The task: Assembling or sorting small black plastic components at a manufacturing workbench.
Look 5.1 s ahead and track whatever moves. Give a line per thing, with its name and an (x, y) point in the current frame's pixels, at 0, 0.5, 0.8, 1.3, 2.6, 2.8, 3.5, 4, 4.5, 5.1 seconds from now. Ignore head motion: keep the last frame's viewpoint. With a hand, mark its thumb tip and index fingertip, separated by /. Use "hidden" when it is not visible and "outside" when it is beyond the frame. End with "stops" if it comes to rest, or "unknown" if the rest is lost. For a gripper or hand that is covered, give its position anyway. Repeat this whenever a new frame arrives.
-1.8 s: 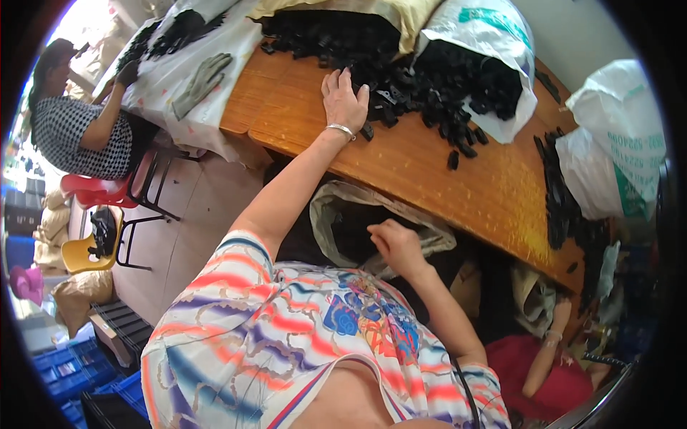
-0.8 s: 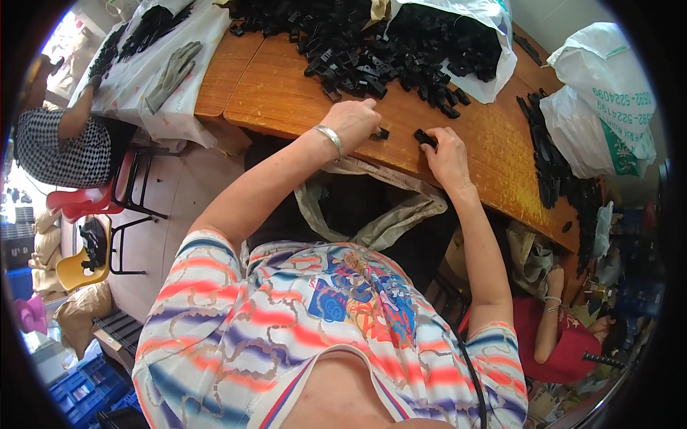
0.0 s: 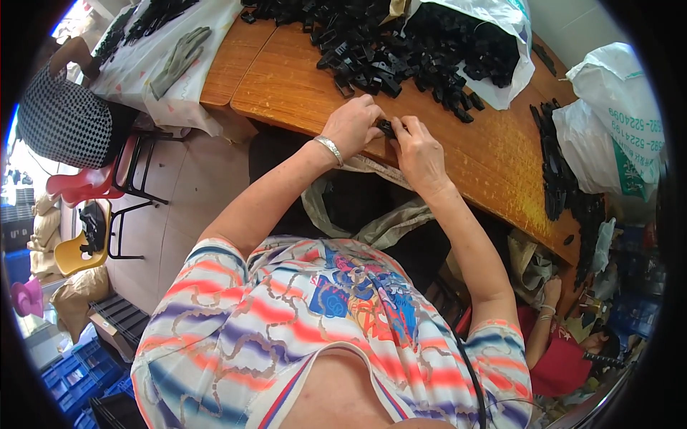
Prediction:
black plastic slotted clip: (382, 125) (377, 166) hidden hidden hidden hidden hidden hidden hidden hidden
black plastic insert piece: (390, 131) (384, 172) hidden hidden hidden hidden hidden hidden hidden hidden
black plastic slotted clip: hidden hidden (347, 98) (388, 136) hidden hidden hidden hidden hidden hidden
black plastic slotted clip: hidden hidden hidden (325, 82) (329, 78) (331, 84) (388, 135) (386, 131) (383, 134) hidden
black plastic insert piece: hidden hidden hidden hidden hidden hidden (445, 119) (399, 135) (388, 138) hidden
left hand: (378, 129)/(380, 118) (348, 96)/(358, 88) (344, 101)/(352, 92) (382, 141)/(407, 119) (333, 81)/(326, 69) (332, 86)/(328, 80) (375, 130)/(389, 117) (377, 135)/(382, 124) (378, 137)/(381, 126) (374, 90)/(376, 82)
right hand: (396, 139)/(395, 118) (387, 180)/(386, 162) (386, 183)/(388, 176) (456, 125)/(462, 118) (363, 207)/(361, 191) (397, 160)/(396, 153) (443, 125)/(449, 114) (397, 140)/(397, 125) (390, 148)/(393, 125) (395, 163)/(397, 155)

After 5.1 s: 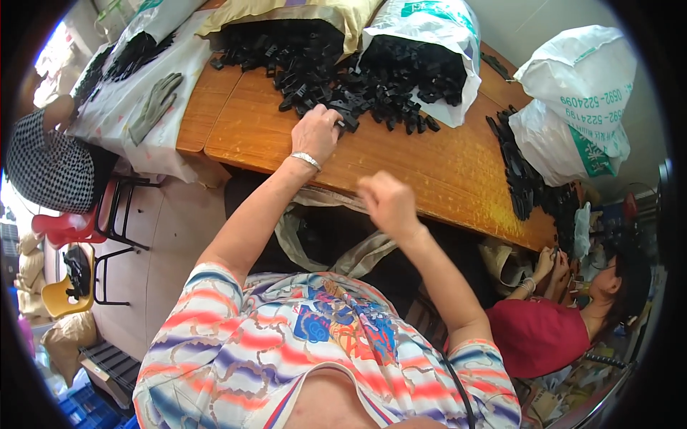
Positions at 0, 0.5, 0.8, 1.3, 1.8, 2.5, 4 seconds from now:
black plastic slotted clip: (339, 125) (361, 167) (360, 173) (352, 163) (349, 161) (346, 161) hidden
black plastic insert piece: hidden (398, 121) (399, 127) (366, 166) (364, 163) (351, 166) hidden
left hand: (336, 125)/(337, 118) (358, 162)/(359, 160) (356, 163)/(356, 164) (350, 172)/(352, 158) (348, 169)/(348, 157) (343, 161)/(340, 153) (314, 147)/(317, 143)
right hand: (361, 192)/(362, 184) (389, 122)/(399, 123) (392, 133)/(404, 132) (365, 171)/(366, 157) (362, 168)/(362, 154) (356, 170)/(354, 152) (370, 173)/(374, 160)

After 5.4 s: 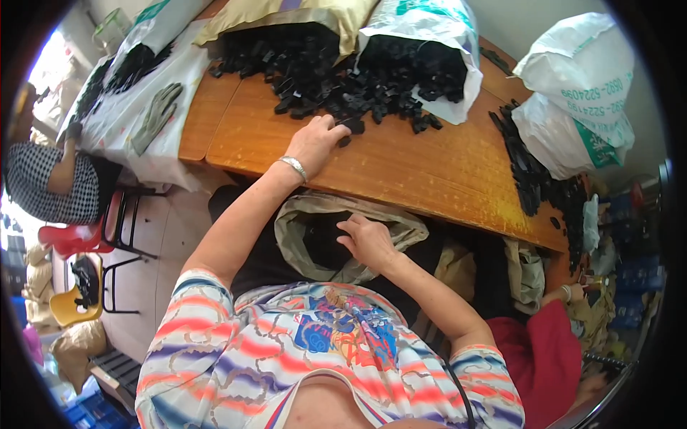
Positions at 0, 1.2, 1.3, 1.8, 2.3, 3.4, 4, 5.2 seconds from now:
black plastic slotted clip: (343, 139) (356, 167) (359, 167) (349, 164) (347, 168) hidden hidden hidden
black plastic insert piece: hidden hidden (420, 133) (362, 161) (353, 171) hidden hidden hidden
black plastic slotted clip: (353, 125) (353, 125) (353, 125) (353, 125) (353, 125) (361, 163) (355, 164) (351, 177)
black plastic insert piece: hidden hidden hidden (416, 131) (416, 131) (414, 132) (387, 144) (355, 181)
left hand: (333, 140)/(343, 134) (347, 172)/(350, 164) (353, 176)/(355, 167) (348, 173)/(345, 158) (347, 177)/(345, 163) (353, 166)/(350, 161) (347, 171)/(347, 157) (346, 183)/(348, 167)
right hand: (341, 240)/(340, 228) (405, 120)/(416, 123) (407, 119)/(418, 121) (365, 164)/(371, 156) (364, 179)/(357, 169) (420, 134)/(412, 122) (388, 150)/(388, 139) (365, 185)/(358, 168)

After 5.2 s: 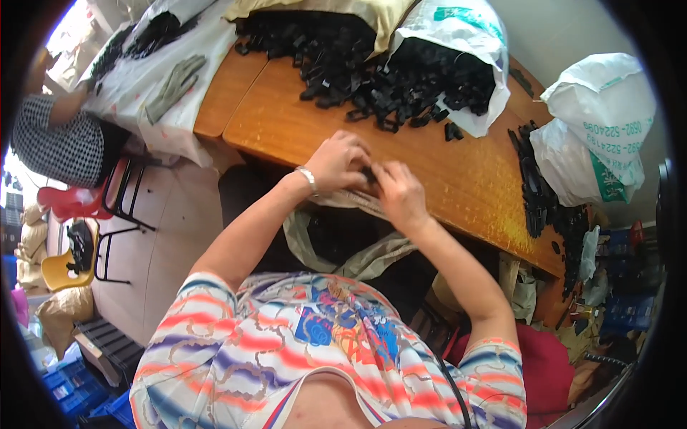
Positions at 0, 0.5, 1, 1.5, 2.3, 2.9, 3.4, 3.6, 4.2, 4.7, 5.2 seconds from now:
black plastic slotted clip: (388, 125) (386, 127) (377, 157) (369, 155) (345, 218) hidden hidden hidden hidden hidden hidden
black plastic insert piece: hidden hidden (417, 126) (383, 157) (351, 220) hidden hidden hidden hidden hidden hidden
black plastic insert piece: hidden hidden hidden hidden hidden (401, 115) (396, 135) (397, 138) (387, 156) (377, 170) hidden
left hand: (361, 178)/(365, 162) (378, 132)/(378, 123) (364, 164)/(366, 146) (365, 164)/(364, 152) (351, 116)/(354, 99) (370, 161)/(376, 147) (371, 160)/(378, 139) (368, 160)/(373, 137) (369, 161)/(369, 147) (358, 154)/(368, 150) (372, 104)/(374, 95)
right hand: (380, 182)/(376, 165) (411, 160)/(409, 155) (416, 132)/(421, 122) (381, 162)/(381, 150) (356, 227)/(354, 212) (408, 120)/(403, 109) (396, 137)/(397, 130) (400, 138)/(402, 130) (389, 160)/(386, 150) (384, 176)/(380, 159) (367, 211)/(367, 204)

